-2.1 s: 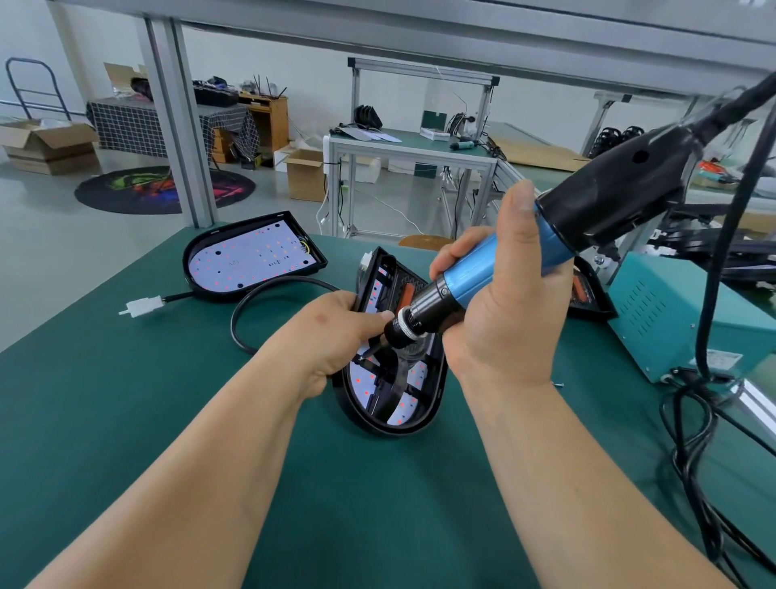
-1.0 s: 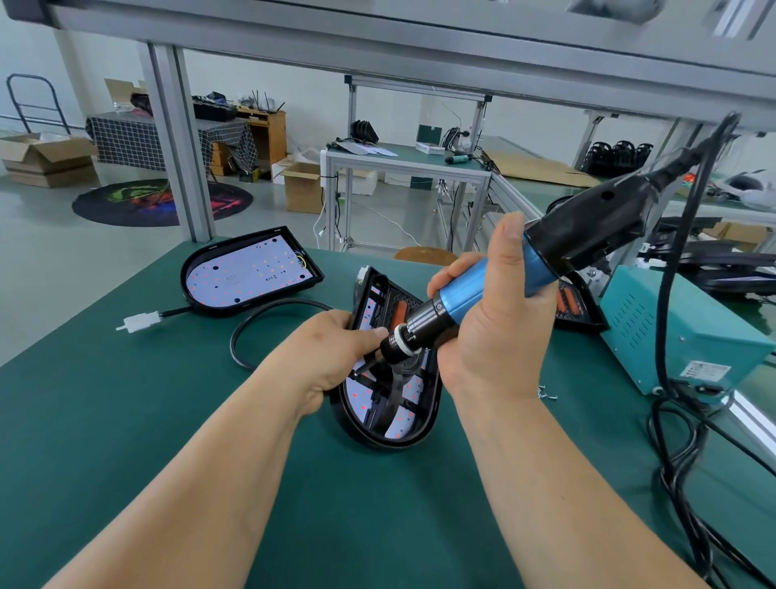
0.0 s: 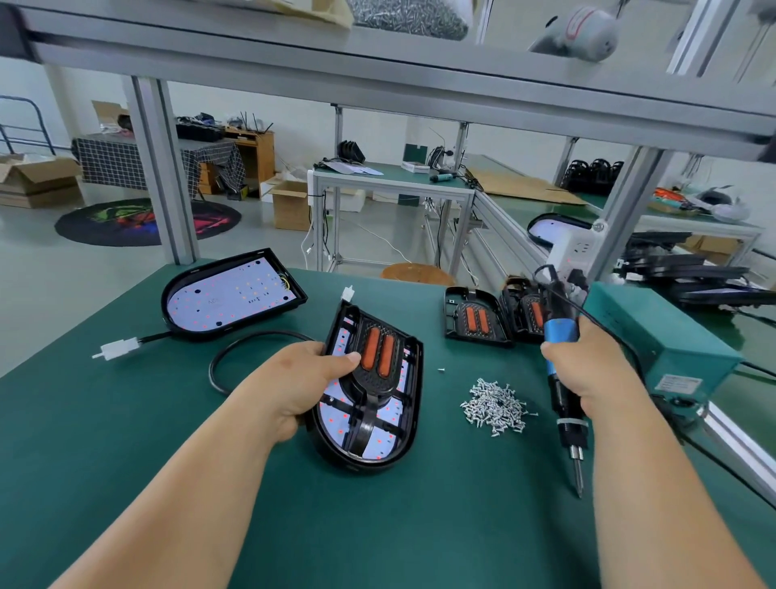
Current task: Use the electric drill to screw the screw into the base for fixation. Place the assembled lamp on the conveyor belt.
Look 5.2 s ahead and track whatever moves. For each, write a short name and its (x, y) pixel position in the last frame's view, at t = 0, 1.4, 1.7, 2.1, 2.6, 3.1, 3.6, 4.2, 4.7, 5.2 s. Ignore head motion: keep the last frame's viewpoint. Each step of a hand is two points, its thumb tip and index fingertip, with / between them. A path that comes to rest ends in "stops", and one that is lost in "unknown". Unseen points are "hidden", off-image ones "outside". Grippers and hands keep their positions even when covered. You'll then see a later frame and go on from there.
blue and black electric screwdriver: (563, 346) (571, 371) stops
assembled black lamp with orange strips: (370, 386) (387, 350) (352, 370) (341, 356) (360, 386) (371, 400) (358, 354) (365, 372) (371, 367) (374, 380)
left hand: (356, 358)/(361, 363) (240, 358)/(247, 351) (341, 328)/(349, 342) (326, 341)/(329, 326) (342, 382)/(356, 327) (350, 393)/(369, 359) (342, 338)/(354, 323) (358, 348)/(376, 348) (353, 344)/(380, 357) (357, 358)/(375, 349)
right hand: (543, 348)/(553, 340) (415, 327)/(398, 350) (381, 343)/(364, 361) (403, 355)/(394, 358) (457, 302)/(398, 326) (468, 291)/(411, 300) (440, 296)/(387, 305) (399, 322)/(370, 321) (412, 313)/(389, 298) (409, 322)/(380, 317)

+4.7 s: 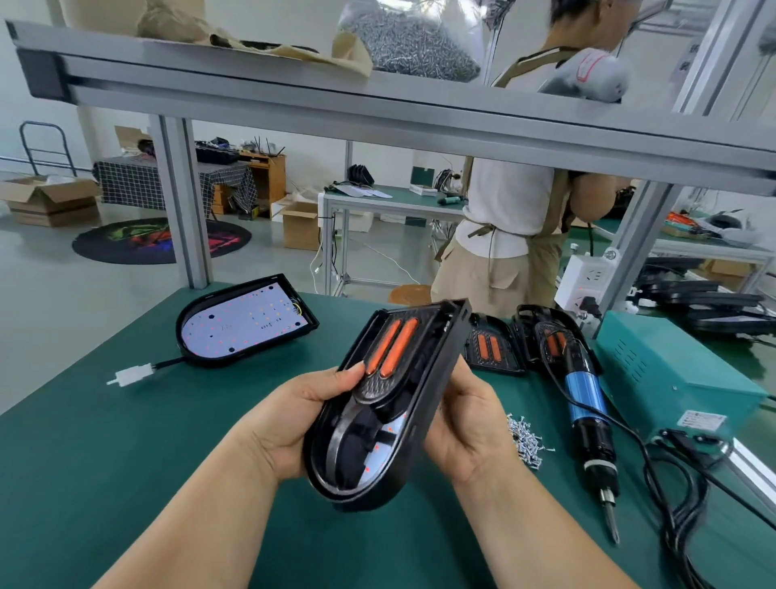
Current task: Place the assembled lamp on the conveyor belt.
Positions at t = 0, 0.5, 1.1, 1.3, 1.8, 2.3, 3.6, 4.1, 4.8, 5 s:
assembled black lamp with orange strips: (386, 401) (387, 414) (372, 370) (393, 364) (389, 338) (493, 323) hidden hidden hidden hidden
left hand: (368, 378)/(394, 391) (371, 391)/(389, 381) (355, 351)/(351, 343) (367, 358)/(380, 350) (368, 361)/(372, 341) (427, 322)/(455, 313) unknown
right hand: (427, 346)/(403, 328) (424, 355)/(395, 349) (380, 378)/(369, 364) (399, 369)/(383, 359) (385, 363)/(367, 360) (490, 337)/(482, 330) unknown

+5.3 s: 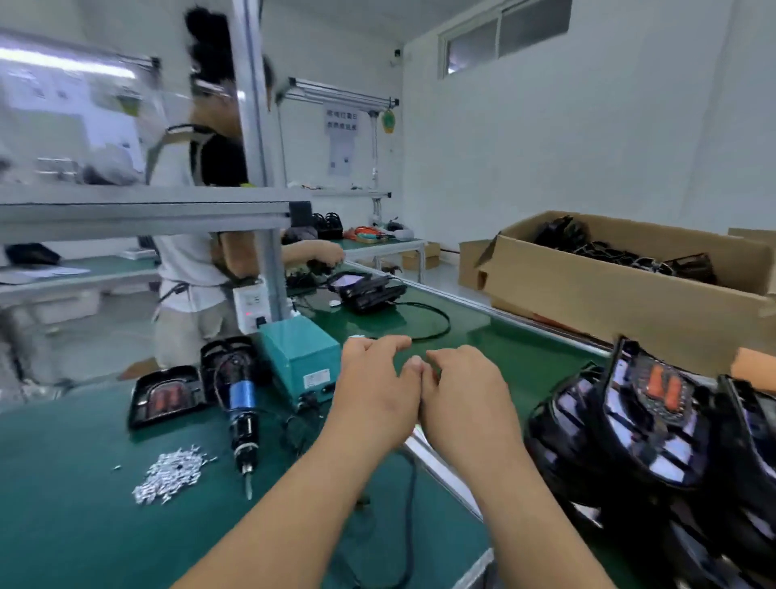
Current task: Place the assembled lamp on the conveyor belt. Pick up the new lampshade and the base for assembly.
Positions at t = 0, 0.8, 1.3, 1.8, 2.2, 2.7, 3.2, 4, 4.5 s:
black lamp base with white LED board: outside outside outside outside (14, 445) outside outside outside outside
black lampshade frame with orange strips: (166, 397) (166, 397) (166, 397) (166, 397) (166, 397) (166, 397) (166, 397) (166, 397) (150, 390)
left hand: (412, 351)/(408, 329) outside outside (8, 520)/outside outside/(0, 523) outside outside outside outside
right hand: (425, 351)/(427, 376) outside outside (79, 427)/(62, 431) (63, 423)/(26, 431) outside outside outside (127, 397)/(143, 418)

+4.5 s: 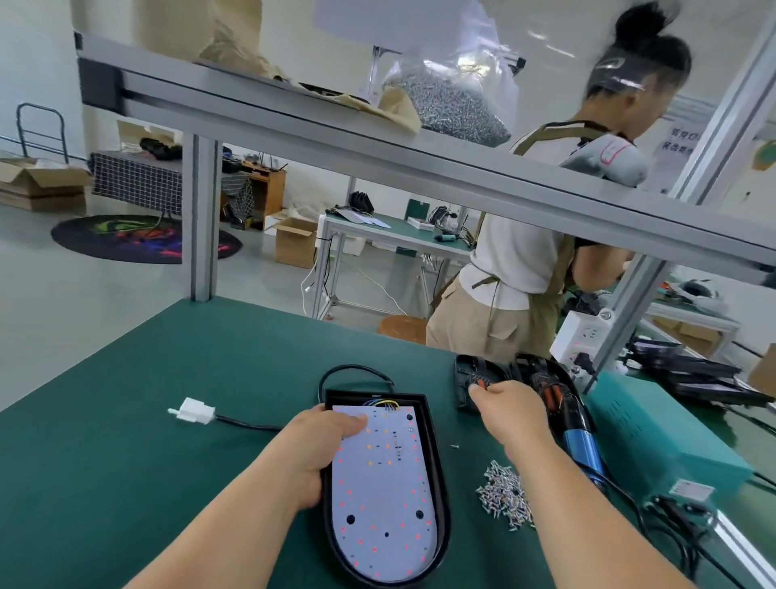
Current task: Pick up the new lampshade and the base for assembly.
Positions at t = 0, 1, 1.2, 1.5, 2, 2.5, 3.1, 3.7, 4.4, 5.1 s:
black lamp base with white LED board: (384, 486) (384, 450) (380, 449) (380, 454) (383, 462) (384, 456) (380, 458) (379, 453) (390, 449) (390, 454)
black lampshade frame with orange strips: (480, 381) (474, 339) (431, 354) (407, 406) (393, 400) (485, 348) (412, 423) (382, 438) (395, 435) (396, 441)
left hand: (365, 428)/(364, 425) (355, 386)/(387, 413) (351, 382)/(387, 411) (354, 383)/(394, 407) (363, 383)/(399, 405) (354, 386)/(390, 411) (359, 386)/(396, 406) (373, 416)/(380, 392) (389, 417)/(384, 382) (395, 431)/(384, 395)
right hand: (475, 383)/(491, 417) (465, 369)/(480, 367) (461, 394)/(448, 336) (460, 404)/(412, 359) (429, 380)/(381, 350) (448, 371)/(462, 335) (444, 399)/(401, 364) (427, 405)/(384, 351) (432, 395)/(407, 412) (440, 414)/(475, 456)

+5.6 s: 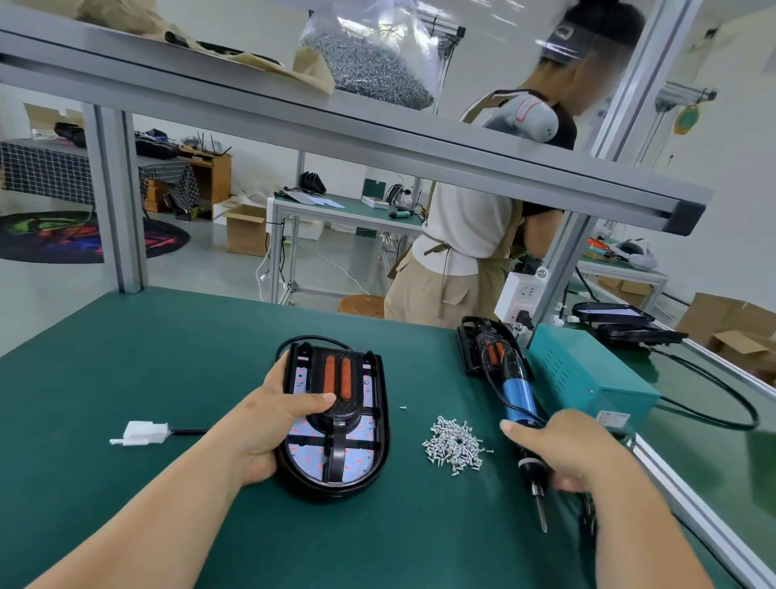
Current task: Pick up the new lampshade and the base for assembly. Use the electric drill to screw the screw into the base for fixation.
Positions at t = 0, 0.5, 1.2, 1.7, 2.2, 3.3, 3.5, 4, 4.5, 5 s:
blue and black electric screwdriver: (520, 407) (522, 398) (561, 353) (592, 320) (583, 331) (618, 385) (629, 371) (634, 359) (629, 361) (640, 343)
black lamp base with white LED board: (333, 425) (333, 425) (333, 453) (342, 449) stops
black lampshade frame with orange strips: (336, 410) (335, 411) (340, 438) (389, 435) stops
small silver screw: (403, 407) (403, 407) (403, 407) (403, 407) hidden (444, 382) (462, 391) (474, 384) (475, 388) (469, 394)
left hand: (335, 404)/(323, 352) (333, 404)/(318, 351) (332, 430)/(307, 363) (441, 366)/(441, 347) (520, 371)/(513, 361) (432, 371)/(433, 383) (447, 383)/(453, 397) (452, 376)/(467, 393) (456, 376)/(465, 393) (454, 386)/(458, 399)
right hand: (503, 422)/(543, 450) (506, 419)/(527, 433) (577, 337)/(527, 339) (604, 308)/(570, 306) (587, 309)/(558, 293) (616, 344)/(604, 360) (638, 332)/(619, 347) (649, 320)/(609, 326) (634, 317)/(607, 327) (636, 305)/(610, 307)

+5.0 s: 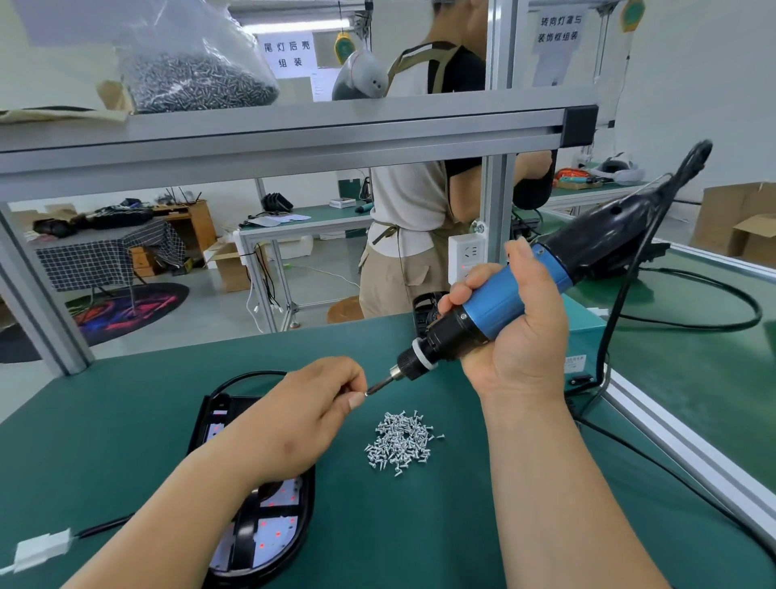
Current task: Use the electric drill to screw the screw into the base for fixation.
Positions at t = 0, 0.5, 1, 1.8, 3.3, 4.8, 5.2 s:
blue and black electric screwdriver: (515, 289) (508, 291) (471, 302) (383, 316) (330, 316) (536, 365) (525, 366)
black lamp base with white LED board: (252, 492) (252, 492) (247, 490) (250, 489) (255, 487) (232, 480) (232, 480)
black lampshade frame with orange strips: (255, 486) (255, 486) (255, 471) (257, 470) (254, 469) (246, 458) (246, 458)
small silver screw: (365, 393) (345, 380) (316, 390) (290, 414) (267, 419) hidden hidden
left hand: (360, 387)/(356, 402) (339, 371)/(353, 352) (249, 417)/(191, 390) (261, 442)/(247, 412) (266, 439)/(249, 410) (395, 455)/(393, 462) (361, 409)/(365, 415)
right hand: (501, 247)/(493, 256) (503, 244)/(491, 256) (459, 258)/(465, 264) (358, 284)/(383, 286) (289, 293)/(327, 280) (528, 322)/(538, 338) (519, 319)/(521, 336)

